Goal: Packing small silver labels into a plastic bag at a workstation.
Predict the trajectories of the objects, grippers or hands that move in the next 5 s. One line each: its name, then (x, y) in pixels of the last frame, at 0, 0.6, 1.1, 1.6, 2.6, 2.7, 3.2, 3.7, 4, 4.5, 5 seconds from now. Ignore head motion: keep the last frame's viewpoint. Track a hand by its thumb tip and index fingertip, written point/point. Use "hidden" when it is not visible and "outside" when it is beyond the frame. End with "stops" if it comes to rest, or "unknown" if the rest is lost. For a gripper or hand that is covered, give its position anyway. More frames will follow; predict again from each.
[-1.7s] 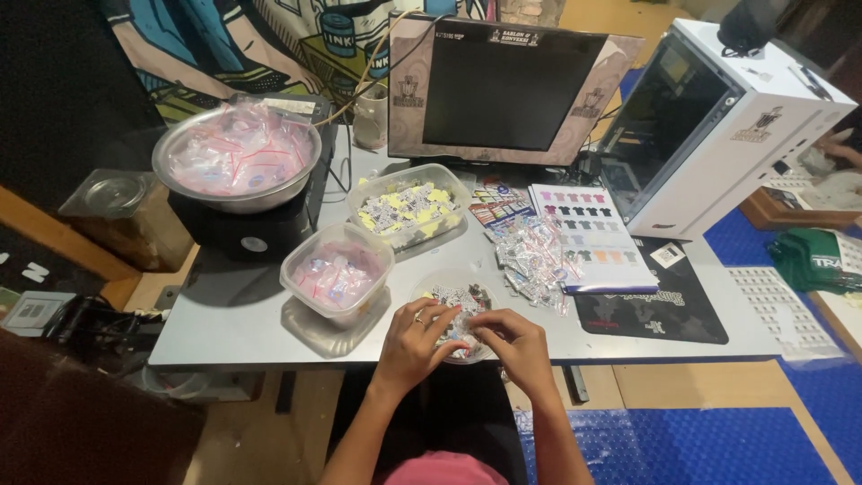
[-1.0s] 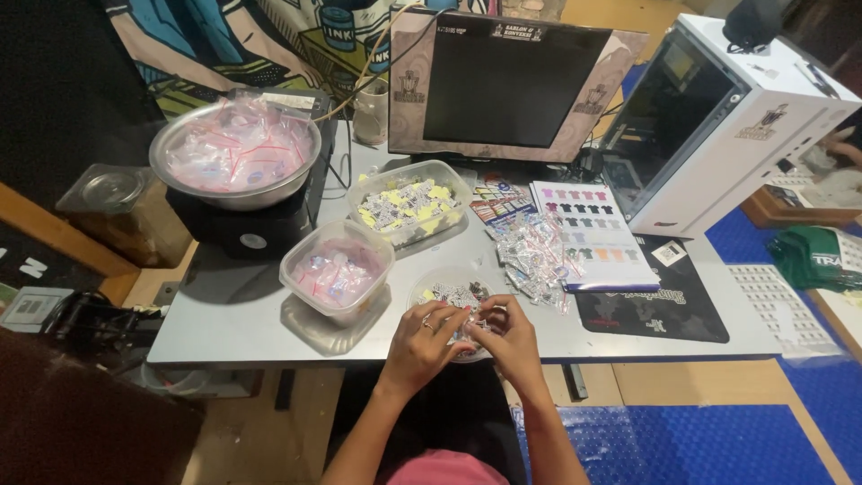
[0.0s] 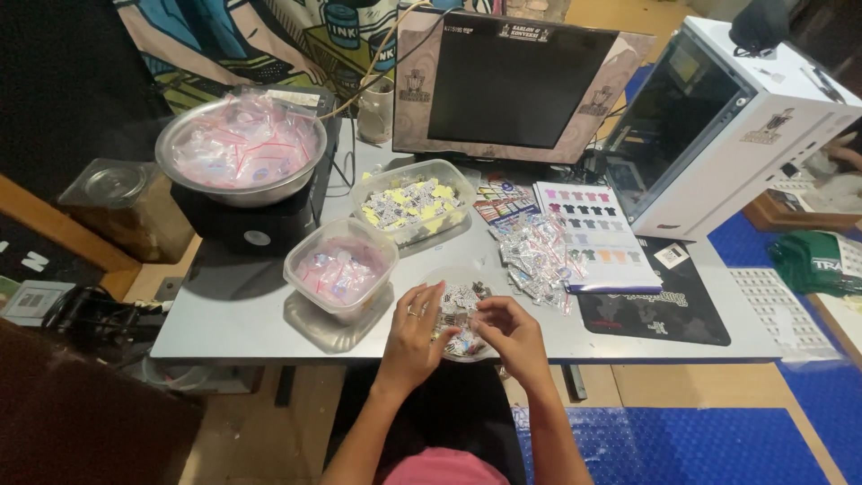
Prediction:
small clear plastic bag: (462, 321) (462, 311) (460, 309) (460, 306) (464, 308) (465, 308) (467, 310) (453, 303) (457, 302) (456, 304) (465, 310)
left hand: (461, 327)/(445, 284) (452, 317)/(450, 288) (447, 308)/(446, 283) (450, 309)/(448, 281) (447, 303)/(448, 281) (446, 302)/(447, 281) (478, 327)/(478, 293) (464, 314)/(453, 282) (463, 312)/(455, 287) (465, 313)/(456, 283) (474, 321)/(468, 290)
right hand: (465, 329)/(472, 305) (468, 326)/(478, 304) (468, 322)/(471, 301) (469, 317)/(472, 297) (474, 320)/(476, 295) (470, 320)/(475, 294) (472, 313)/(467, 279) (467, 314)/(472, 293) (472, 320)/(476, 281) (484, 298)/(484, 291) (474, 306)/(478, 297)

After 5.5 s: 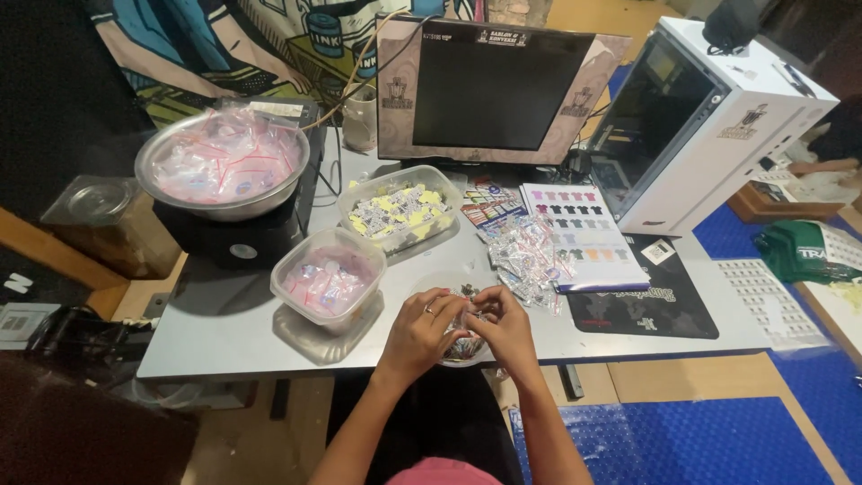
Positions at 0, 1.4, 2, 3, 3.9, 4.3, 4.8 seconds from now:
small clear plastic bag: (458, 319) (446, 314) (446, 313) (448, 320) (451, 308) (423, 299) (447, 309)
left hand: (473, 330)/(466, 300) (451, 325)/(436, 279) (455, 324)/(442, 287) (436, 319)/(434, 307) (457, 316)/(455, 289) (435, 306)/(430, 271) (452, 324)/(449, 293)
right hand: (467, 321)/(475, 301) (463, 322)/(473, 299) (454, 323)/(464, 299) (458, 327)/(454, 318) (451, 307)/(449, 287) (463, 331)/(453, 314) (473, 302)/(470, 294)

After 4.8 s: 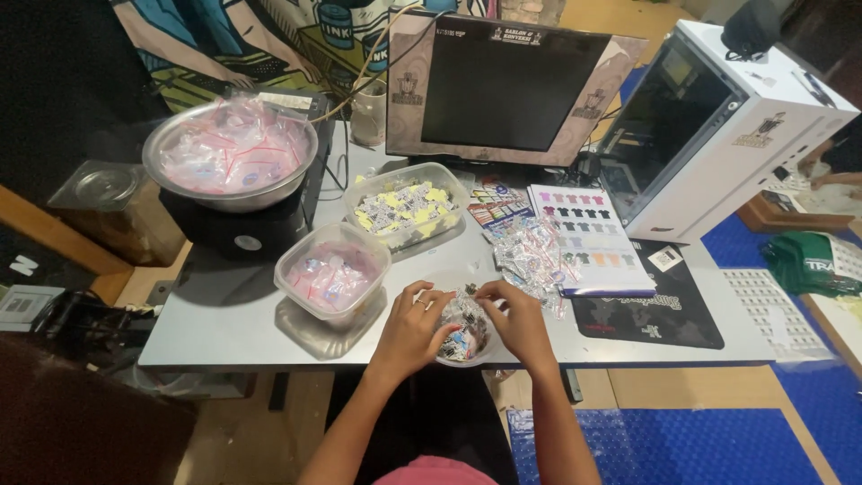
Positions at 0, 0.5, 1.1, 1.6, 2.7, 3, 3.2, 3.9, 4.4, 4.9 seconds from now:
small clear plastic bag: (451, 310) (457, 313) (459, 321) (459, 317) (452, 304) (451, 307) (452, 309) (455, 310) (456, 303) (430, 299)
small silver label: (471, 291) (468, 304) (466, 317) hidden hidden hidden hidden hidden hidden hidden
left hand: (456, 326)/(454, 295) (461, 325)/(456, 291) (466, 333)/(466, 301) (464, 332)/(465, 297) (440, 309)/(429, 271) (439, 316)/(433, 282) (443, 319)/(438, 284) (444, 317)/(432, 283) (466, 329)/(464, 286) (437, 309)/(434, 278)
right hand: (478, 304)/(475, 296) (466, 311)/(475, 306) (464, 327)/(471, 321) (458, 316)/(467, 311) (463, 318)/(476, 294) (458, 324)/(474, 301) (458, 325)/(471, 305) (464, 321)/(464, 298) (459, 310)/(458, 290) (471, 306)/(467, 292)

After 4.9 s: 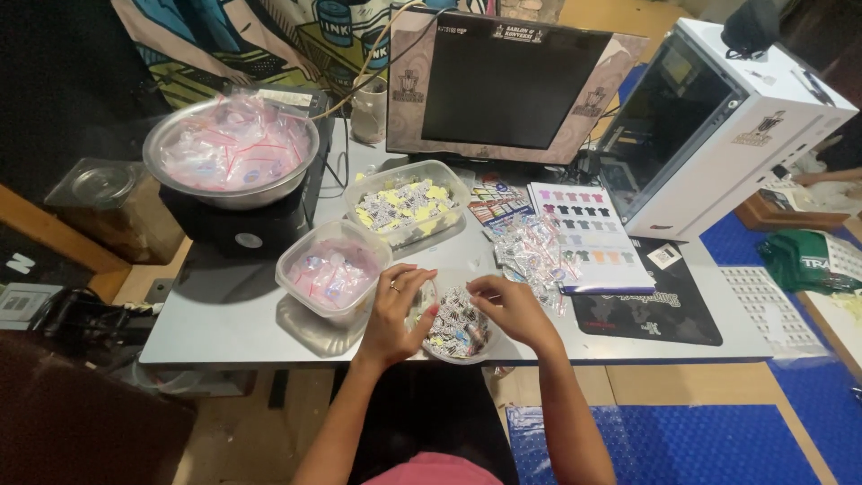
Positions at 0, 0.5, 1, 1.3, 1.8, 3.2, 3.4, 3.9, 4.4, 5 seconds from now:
small clear plastic bag: (431, 296) (442, 300) (458, 305) (461, 307) (464, 309) (463, 312) (461, 305) (458, 305) stops
small silver label: hidden hidden (485, 286) (472, 291) (469, 302) hidden hidden hidden hidden hidden
left hand: (438, 306)/(435, 275) (448, 310)/(442, 280) (467, 320)/(457, 283) (472, 321)/(461, 286) (472, 324)/(461, 282) (474, 331)/(467, 290) (446, 301)/(436, 267) (447, 314)/(436, 276) stops
right hand: (472, 302)/(468, 289) (467, 312)/(466, 304) (492, 291)/(500, 274) (476, 300)/(484, 297) (470, 309)/(475, 304) (472, 316)/(481, 289) (473, 311)/(485, 290) (469, 316)/(479, 295) (470, 315)/(471, 302) (470, 316)/(471, 304)

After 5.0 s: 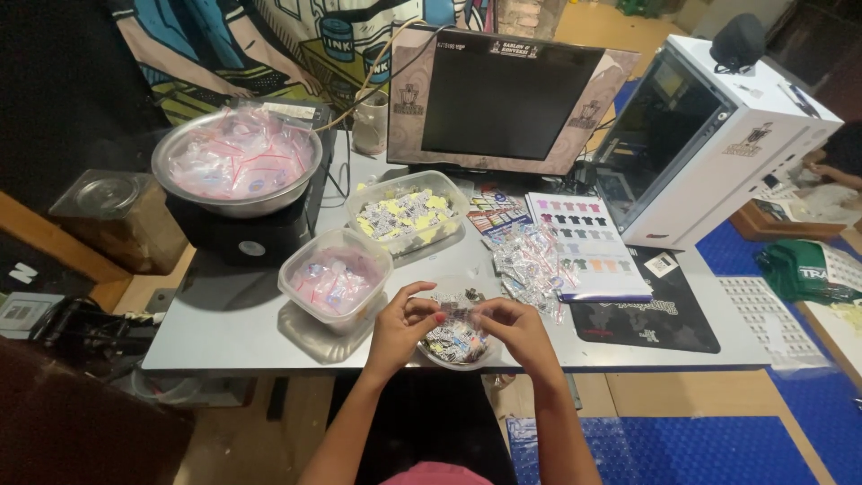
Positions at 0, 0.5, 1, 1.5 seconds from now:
left hand: (447, 319)/(434, 286) (450, 328)/(440, 295) (452, 323)/(446, 297) (459, 328)/(450, 292)

